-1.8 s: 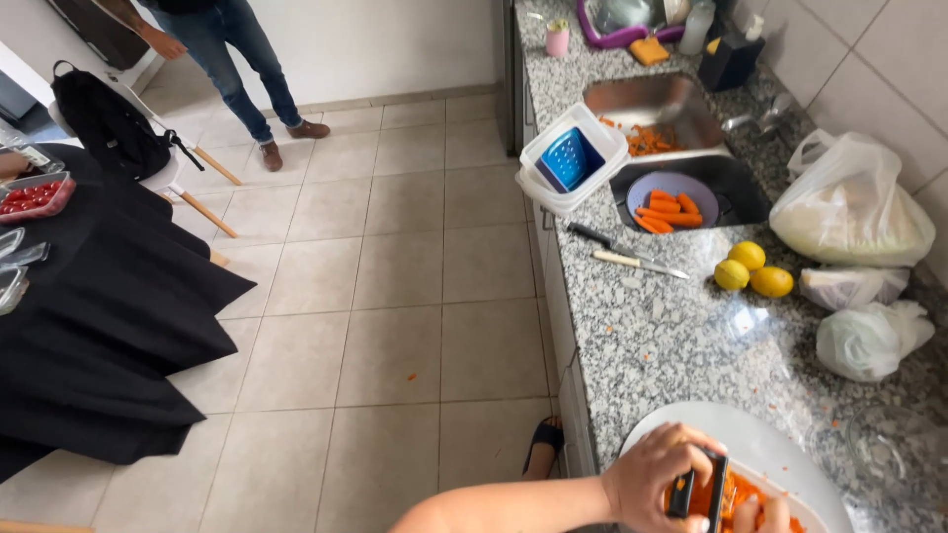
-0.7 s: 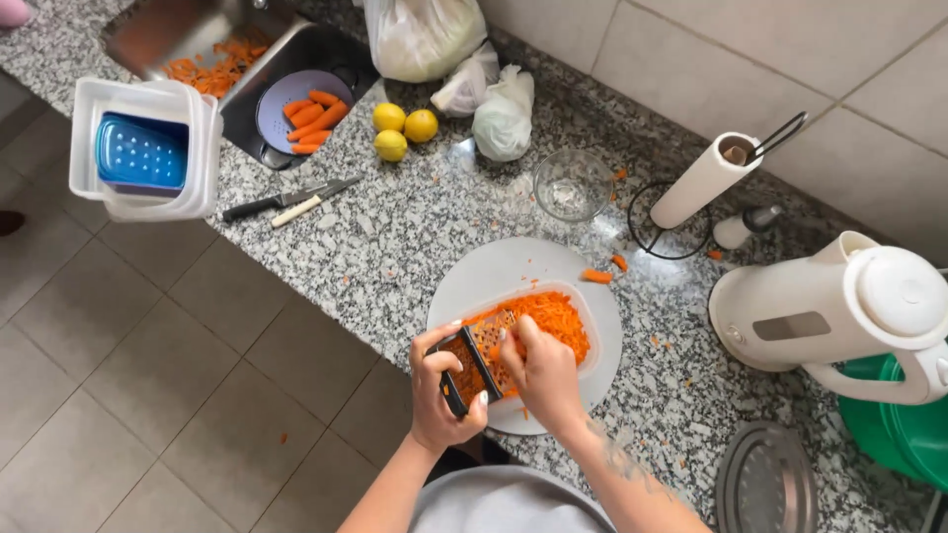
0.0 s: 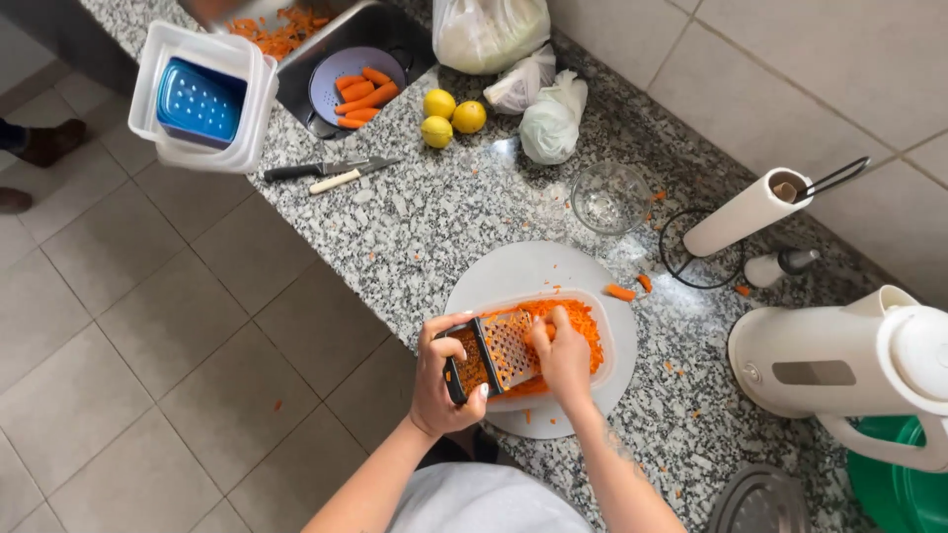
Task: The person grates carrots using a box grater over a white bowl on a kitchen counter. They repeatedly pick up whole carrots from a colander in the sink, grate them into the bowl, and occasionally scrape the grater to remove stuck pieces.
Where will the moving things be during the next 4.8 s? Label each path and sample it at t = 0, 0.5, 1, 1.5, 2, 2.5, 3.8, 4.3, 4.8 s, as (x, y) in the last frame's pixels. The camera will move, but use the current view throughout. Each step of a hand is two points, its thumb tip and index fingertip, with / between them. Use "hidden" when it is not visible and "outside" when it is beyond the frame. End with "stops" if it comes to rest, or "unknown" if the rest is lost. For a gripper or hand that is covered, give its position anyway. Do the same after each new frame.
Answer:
small carrot piece: (542, 330) (533, 327) (529, 336) (525, 345) (529, 324) (540, 317) hidden hidden hidden
right hand: (535, 322)/(542, 340) (526, 323)/(538, 344) (522, 327)/(531, 343) (511, 334)/(522, 336) (525, 318)/(528, 339) (529, 321)/(534, 315) (520, 327)/(523, 316) (515, 335)/(517, 329) (518, 332)/(523, 328)

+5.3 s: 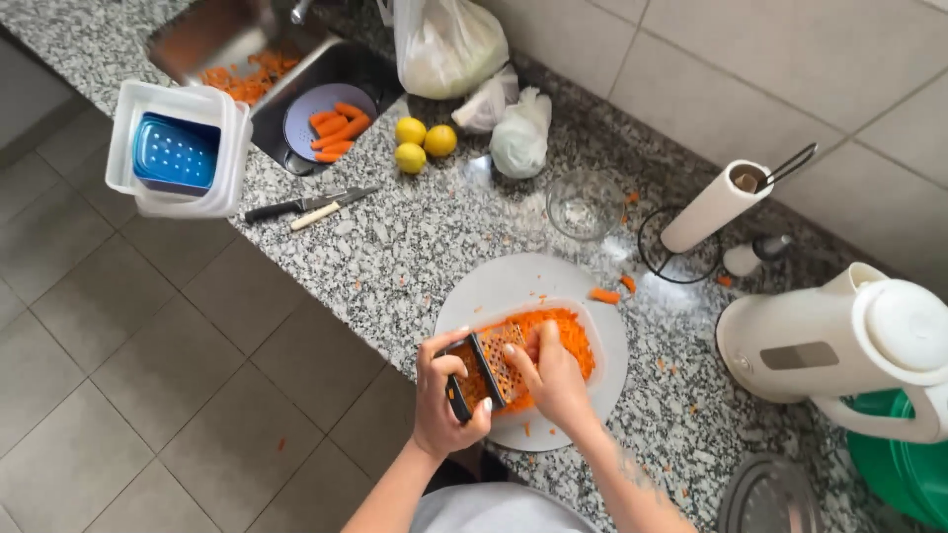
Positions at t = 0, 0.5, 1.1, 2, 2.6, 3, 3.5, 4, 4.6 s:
right hand: (512, 341)/(531, 347) (511, 345)/(519, 354) (507, 348)/(519, 362) (510, 337)/(531, 354) (509, 346)/(516, 354) (511, 350)/(518, 364) (511, 349)/(518, 364) (531, 365)/(526, 358) (517, 351)/(521, 354)

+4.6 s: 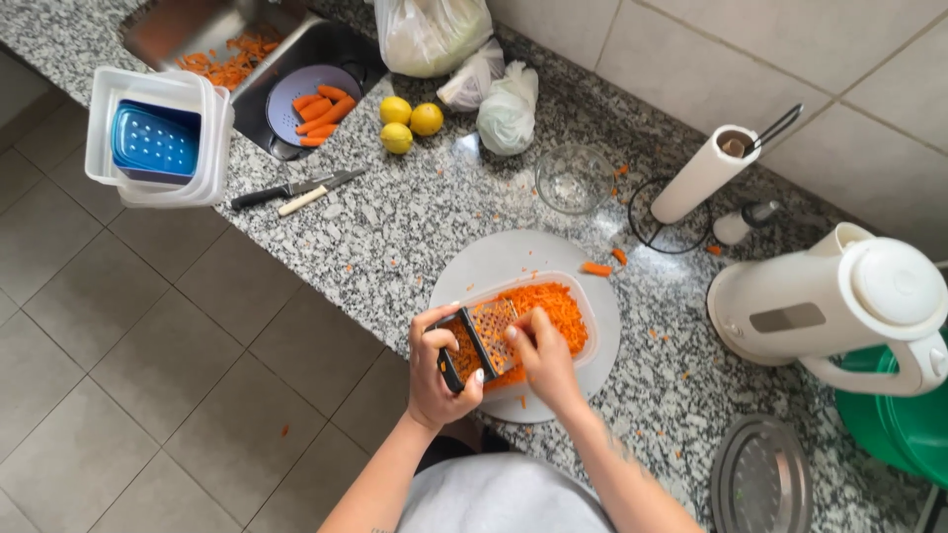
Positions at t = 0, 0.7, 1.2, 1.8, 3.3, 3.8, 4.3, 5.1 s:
metal box grater with black handle: (477, 345) (475, 341) (477, 341) (469, 339) (460, 353) (462, 355) (459, 357) (483, 334)

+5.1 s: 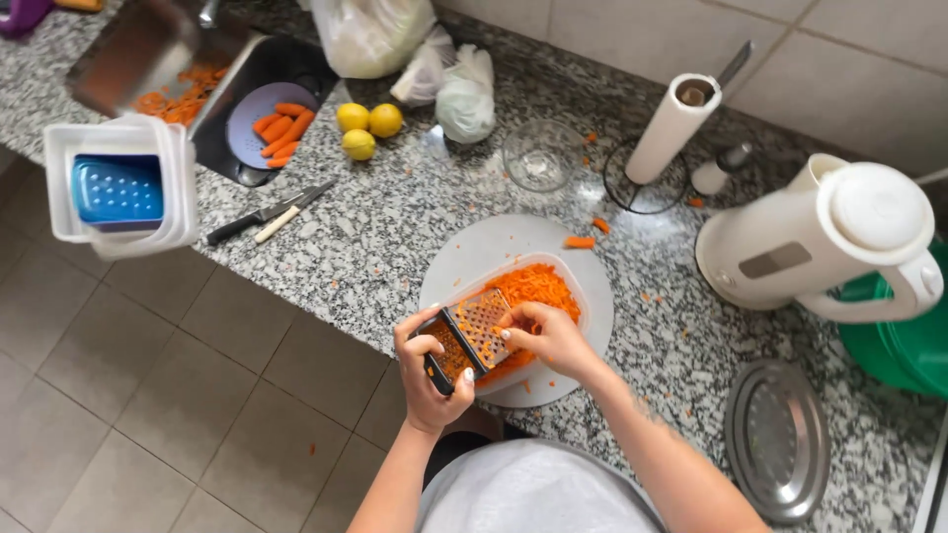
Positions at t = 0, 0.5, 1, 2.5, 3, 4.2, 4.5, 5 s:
metal box grater with black handle: (465, 338) (468, 335) (465, 337) (495, 319) (493, 325) (497, 329) (492, 328) (490, 309)
small carrot piece: (507, 326) (518, 311) (495, 322) (580, 235) hidden (621, 246) stops
thick carrot stub: (579, 241) (579, 241) (579, 241) (571, 242) (600, 246) (606, 255) stops
left hand: (472, 371)/(437, 356) (471, 369)/(436, 354) (471, 369)/(437, 354) (498, 344)/(468, 321) (497, 352)/(466, 334) (500, 361)/(470, 342) (492, 358)/(459, 343) (503, 333)/(466, 326)
right hand: (499, 340)/(502, 330) (516, 321)/(516, 310) (495, 322)/(494, 320) (576, 247)/(568, 244) (600, 250)/(594, 243) (529, 295)/(506, 267) (536, 292)/(509, 269) (506, 316)/(495, 296)

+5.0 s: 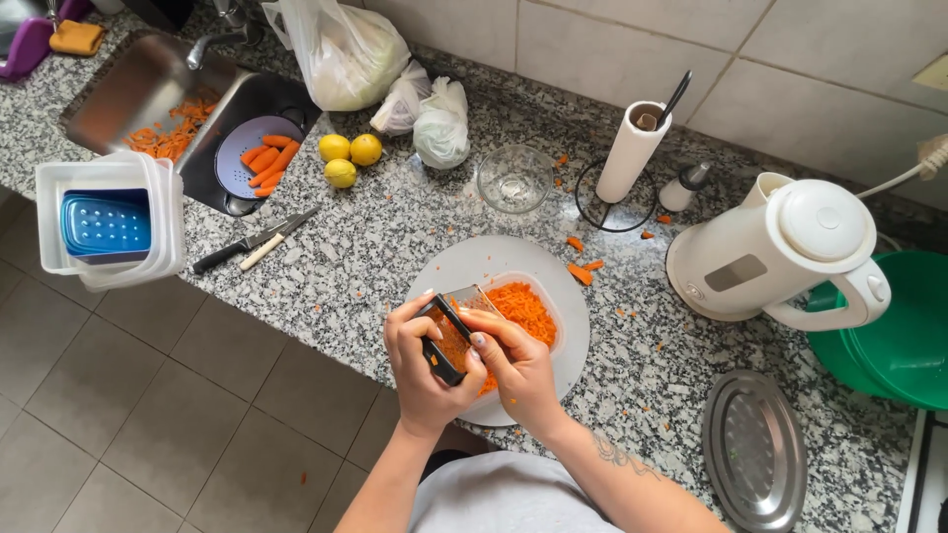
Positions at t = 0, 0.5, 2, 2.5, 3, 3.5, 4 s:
metal box grater with black handle: (458, 329) (438, 340) (394, 295) (431, 289) (415, 275) (426, 279) (413, 275)
left hand: (471, 352)/(435, 346) (441, 366)/(400, 363) (322, 281)/(357, 259) (364, 268)/(387, 256) (356, 255)/(377, 246) (375, 251)/(409, 244) (363, 243)/(377, 245)
right hand: (475, 336)/(465, 316) (512, 327)/(499, 308) (517, 353)/(502, 331) (442, 324)/(418, 308) (490, 341)/(464, 335) (475, 329)/(449, 307) (471, 327)/(451, 311)

